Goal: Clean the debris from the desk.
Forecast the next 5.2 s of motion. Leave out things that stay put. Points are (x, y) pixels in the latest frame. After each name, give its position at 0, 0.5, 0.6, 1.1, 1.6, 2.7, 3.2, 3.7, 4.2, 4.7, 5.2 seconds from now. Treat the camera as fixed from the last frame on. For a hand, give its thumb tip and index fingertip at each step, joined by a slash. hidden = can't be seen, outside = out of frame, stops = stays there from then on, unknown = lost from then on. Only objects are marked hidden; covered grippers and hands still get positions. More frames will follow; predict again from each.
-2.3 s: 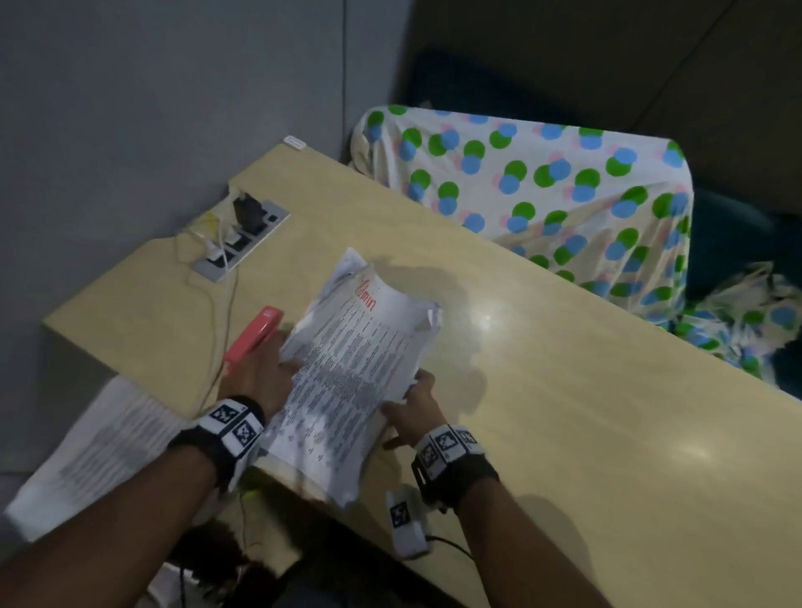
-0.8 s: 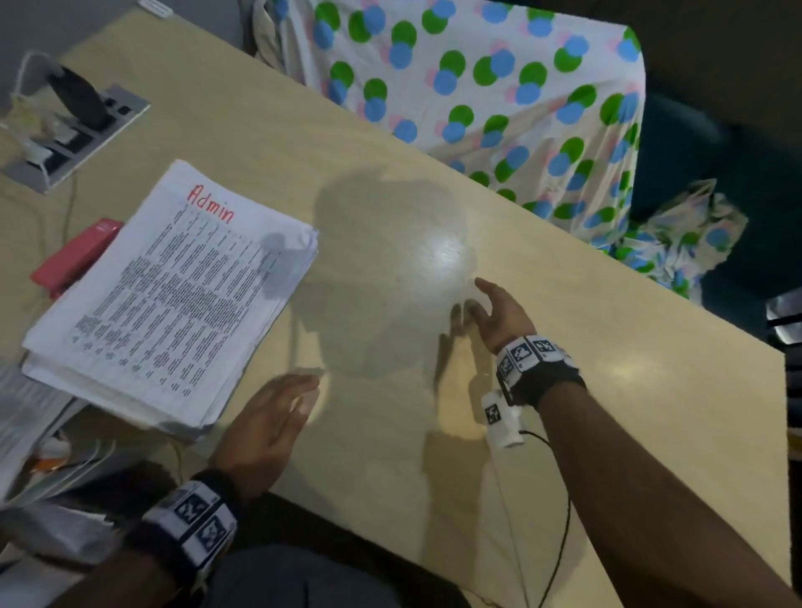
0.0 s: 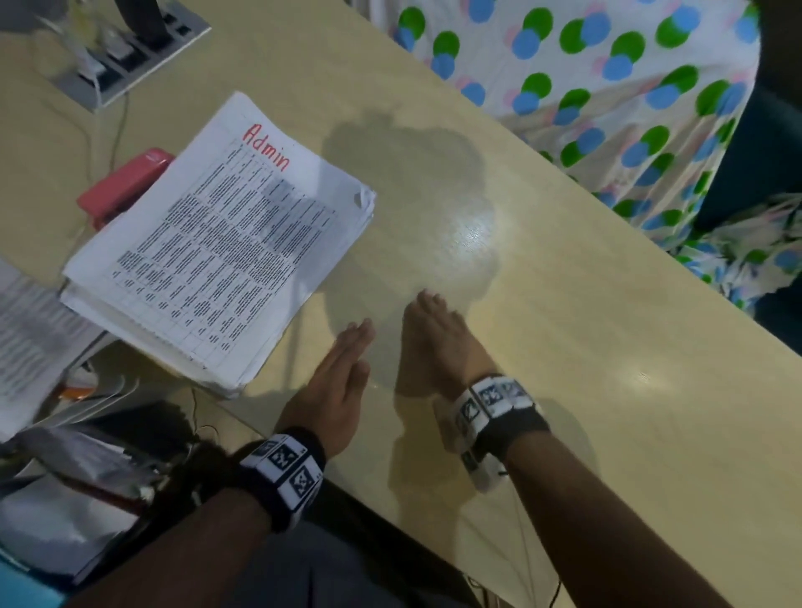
left hand: (366, 359)/(376, 324) (263, 404)/(292, 404) (259, 396)/(289, 391) (338, 371)/(348, 338) (336, 349)/(345, 307) (325, 284)/(363, 321) (333, 300)/(354, 339) (333, 308)/(355, 338) (344, 314)/(365, 342) (348, 321)/(366, 343) (345, 343)/(368, 342)
right hand: (426, 327)/(415, 296) (444, 320)/(436, 286) (425, 325)/(414, 295) (400, 328)/(371, 300) (393, 339)/(379, 303) (356, 332)/(370, 277) (391, 365)/(372, 342) (385, 405)/(385, 403) (388, 388)/(382, 379) (379, 387)/(377, 356) (382, 404)/(370, 400)

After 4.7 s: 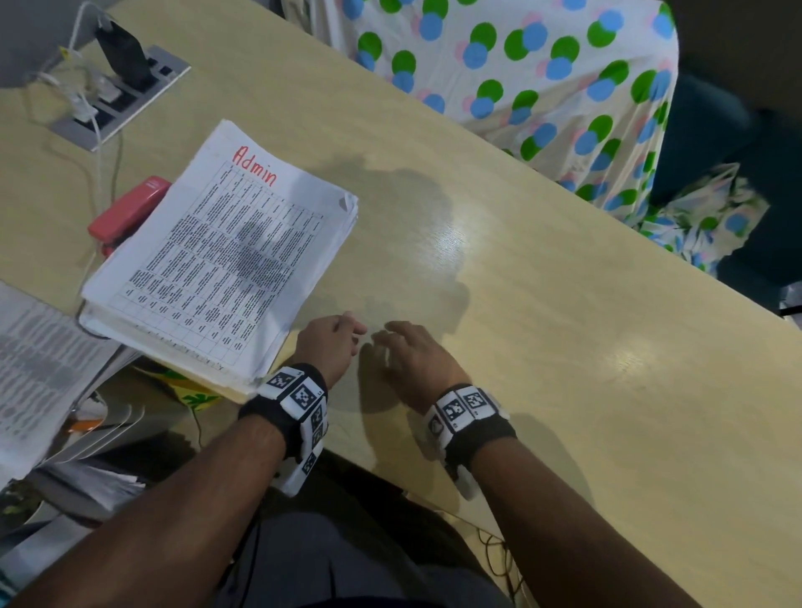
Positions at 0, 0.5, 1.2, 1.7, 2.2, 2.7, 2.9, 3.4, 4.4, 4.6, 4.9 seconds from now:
left hand: (348, 311)/(366, 330) (348, 332)/(368, 330) (380, 335)/(388, 328) (391, 350)/(390, 349) (387, 351)/(387, 350) (401, 378)/(398, 375) (396, 379)/(394, 388) (386, 373)/(381, 378) (376, 369)/(372, 360) (376, 358)/(370, 364) (375, 367)/(381, 359)
right hand: (383, 369)/(377, 342) (388, 385)/(376, 384) (398, 385)/(383, 379) (394, 389)/(389, 376) (456, 343)/(450, 333) (426, 375)/(412, 365) (421, 377)/(404, 375) (413, 375)/(410, 365) (399, 393)/(390, 393) (395, 398)/(394, 395) (391, 391)/(391, 382)

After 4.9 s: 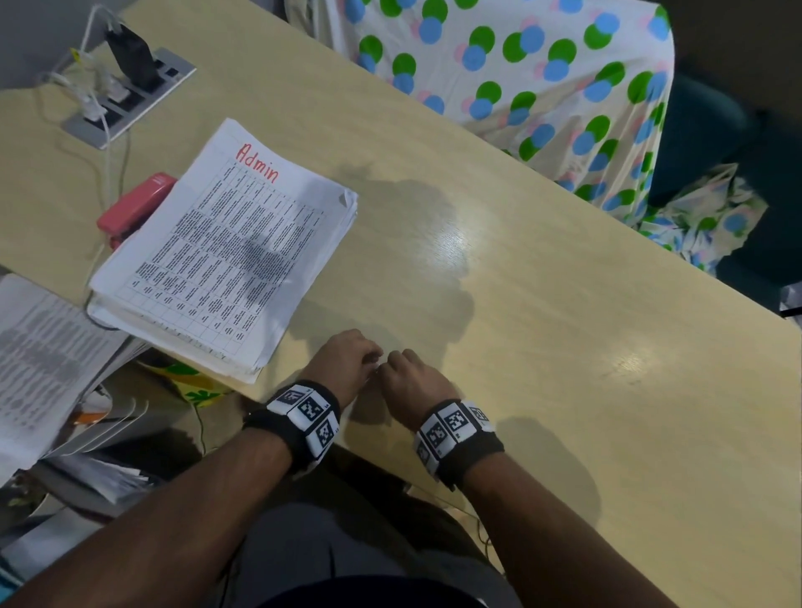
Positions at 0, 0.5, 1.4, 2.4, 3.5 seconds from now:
left hand: (373, 358)/(379, 351) (360, 373)/(369, 367) (290, 425)/(280, 448) (258, 390)/(289, 397) (244, 385)/(264, 417)
right hand: (388, 382)/(389, 373) (391, 391)/(390, 380) (376, 395)/(363, 389) (304, 431)/(291, 404) (400, 375)/(373, 368)

